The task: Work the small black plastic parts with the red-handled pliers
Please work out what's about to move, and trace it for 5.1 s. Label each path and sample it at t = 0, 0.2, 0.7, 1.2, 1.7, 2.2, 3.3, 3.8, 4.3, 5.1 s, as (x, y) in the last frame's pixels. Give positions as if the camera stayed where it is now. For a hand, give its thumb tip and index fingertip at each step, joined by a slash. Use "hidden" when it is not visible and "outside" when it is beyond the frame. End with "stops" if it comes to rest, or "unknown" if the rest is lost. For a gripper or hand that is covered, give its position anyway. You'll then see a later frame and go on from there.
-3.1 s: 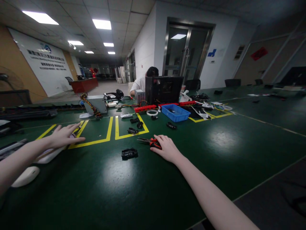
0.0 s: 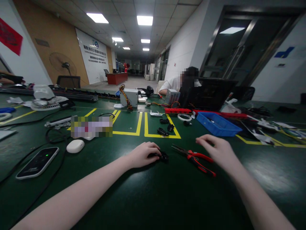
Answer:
red-handled pliers: (194, 157) (191, 153) (186, 157) (185, 157) (178, 155) (177, 157) (178, 160) (175, 160) (180, 162) (180, 163)
left hand: (158, 159)/(162, 157) (159, 158)/(161, 156) (158, 154)/(158, 153) (157, 153)/(158, 152) (158, 154)/(160, 152) (159, 156)/(160, 155) (157, 156)/(158, 151) (156, 157)/(158, 153) (157, 157)/(162, 151) (159, 158)/(162, 155)

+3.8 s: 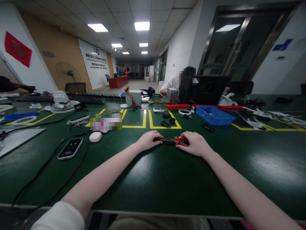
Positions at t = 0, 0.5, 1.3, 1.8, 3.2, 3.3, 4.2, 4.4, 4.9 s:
right hand: (176, 145)/(181, 139) (179, 145)/(185, 142) (185, 145)/(184, 138) (183, 146)/(184, 141) (184, 145)/(185, 139) (184, 145)/(185, 139) (183, 147)/(185, 142) stops

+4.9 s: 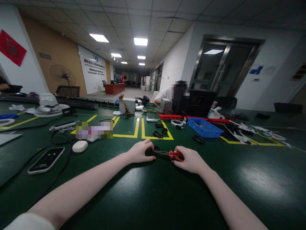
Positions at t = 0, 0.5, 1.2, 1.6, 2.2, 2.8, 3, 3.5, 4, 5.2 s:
right hand: (174, 160)/(176, 156) (174, 160)/(176, 156) (174, 159)/(175, 155) (173, 159)/(174, 152) (174, 160)/(175, 154) (173, 160)/(176, 156) (173, 161)/(176, 157) (171, 157)/(172, 149) (169, 158)/(171, 151) (169, 158)/(170, 149)

